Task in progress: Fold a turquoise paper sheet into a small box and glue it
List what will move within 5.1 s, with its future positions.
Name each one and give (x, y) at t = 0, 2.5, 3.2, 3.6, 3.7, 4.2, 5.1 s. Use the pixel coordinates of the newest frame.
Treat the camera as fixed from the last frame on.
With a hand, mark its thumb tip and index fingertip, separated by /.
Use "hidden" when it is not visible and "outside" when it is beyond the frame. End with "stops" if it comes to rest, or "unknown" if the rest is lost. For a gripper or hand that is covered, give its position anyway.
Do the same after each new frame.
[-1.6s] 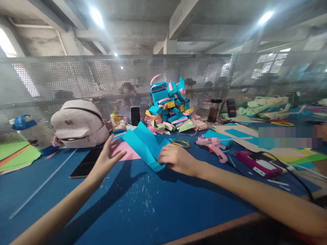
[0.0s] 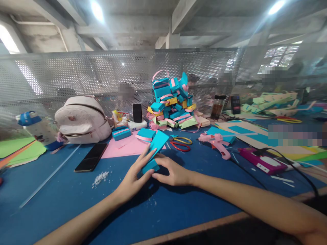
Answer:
folded turquoise paper box: (155, 152) (150, 150) (151, 160) (150, 162) (150, 162) (148, 160) (146, 159)
left hand: (153, 170)/(154, 150) (135, 154)/(138, 152) (137, 167)/(136, 160) (140, 174)/(137, 167) (140, 173)/(137, 168) (139, 173)/(138, 171) (140, 177)/(135, 172)

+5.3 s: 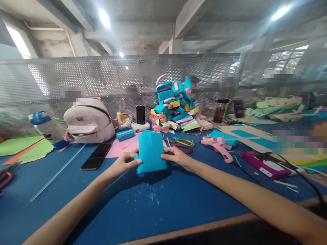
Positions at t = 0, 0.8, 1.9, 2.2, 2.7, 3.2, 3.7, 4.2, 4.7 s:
folded turquoise paper box: (151, 153) (154, 150) (150, 151) (153, 152) (148, 147) (143, 144) stops
pink hot glue gun: (219, 145) (219, 145) (219, 145) (219, 145) (219, 145) (219, 145) (213, 140) (172, 152) (171, 153)
left hand: (145, 161)/(147, 164) (154, 172)/(145, 141) (153, 166)/(149, 146) (154, 167)/(151, 151) (148, 162)/(146, 144) (147, 158)/(137, 140) (147, 161)/(135, 139) (147, 160)/(134, 140) unknown
right hand: (160, 156)/(160, 159) (159, 152)/(159, 155) (157, 160)/(157, 160) (157, 161)/(156, 158) (160, 157)/(154, 149) (228, 151)/(228, 156) (211, 143)/(207, 147) (171, 159)/(167, 166) (170, 158)/(169, 166)

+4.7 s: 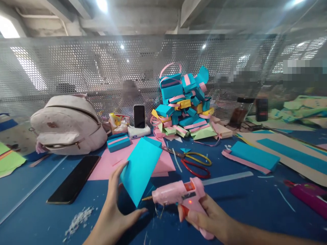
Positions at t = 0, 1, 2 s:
right hand: (186, 213)/(180, 217) (185, 218)/(189, 225) (187, 214)/(190, 221)

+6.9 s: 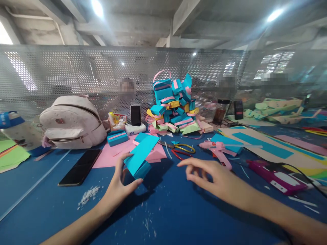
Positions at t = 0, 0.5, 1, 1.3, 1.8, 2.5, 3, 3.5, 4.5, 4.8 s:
folded turquoise paper box: (141, 157) (144, 160) (150, 164) (151, 164) (151, 166) (150, 164) (150, 163) (145, 159) (150, 165) (150, 165)
left hand: (142, 175)/(133, 156) (144, 182)/(135, 158) (148, 188)/(140, 161) (148, 189)/(140, 162) (150, 190)/(143, 165) (146, 184)/(144, 170) (145, 180)/(142, 174) (140, 172)/(130, 154) (148, 184)/(137, 156) (148, 185)/(137, 157)
right hand: (188, 175)/(180, 167) (151, 171)/(153, 170) (151, 176)/(153, 179) (151, 176)/(154, 180) (151, 177)/(152, 180) (150, 176)/(152, 180) (149, 177)/(150, 181) (155, 168)/(155, 171) (155, 181)/(154, 177) (155, 181)/(154, 179)

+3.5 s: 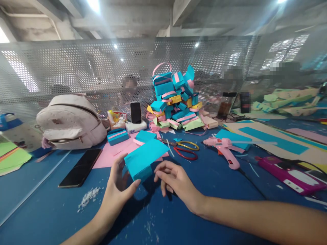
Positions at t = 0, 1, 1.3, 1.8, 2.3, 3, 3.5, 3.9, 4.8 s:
folded turquoise paper box: (144, 159) (150, 166) stops
left hand: (139, 175)/(129, 155) (148, 186)/(135, 157) stops
right hand: (155, 170)/(156, 172) (155, 183)/(154, 179) (155, 183)/(154, 181) (155, 183)/(154, 182) (155, 183)/(154, 182) (155, 184)/(154, 182) (154, 187)/(153, 186) stops

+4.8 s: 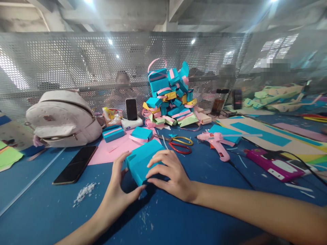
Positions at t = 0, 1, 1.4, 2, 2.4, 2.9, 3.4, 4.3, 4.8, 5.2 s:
right hand: (148, 179)/(148, 177) (150, 173)/(151, 172) (150, 173)/(151, 173) (151, 172)/(152, 174) (150, 173)/(151, 173) (150, 172)/(151, 172) (150, 171)/(150, 171) (151, 168)/(152, 167) stops

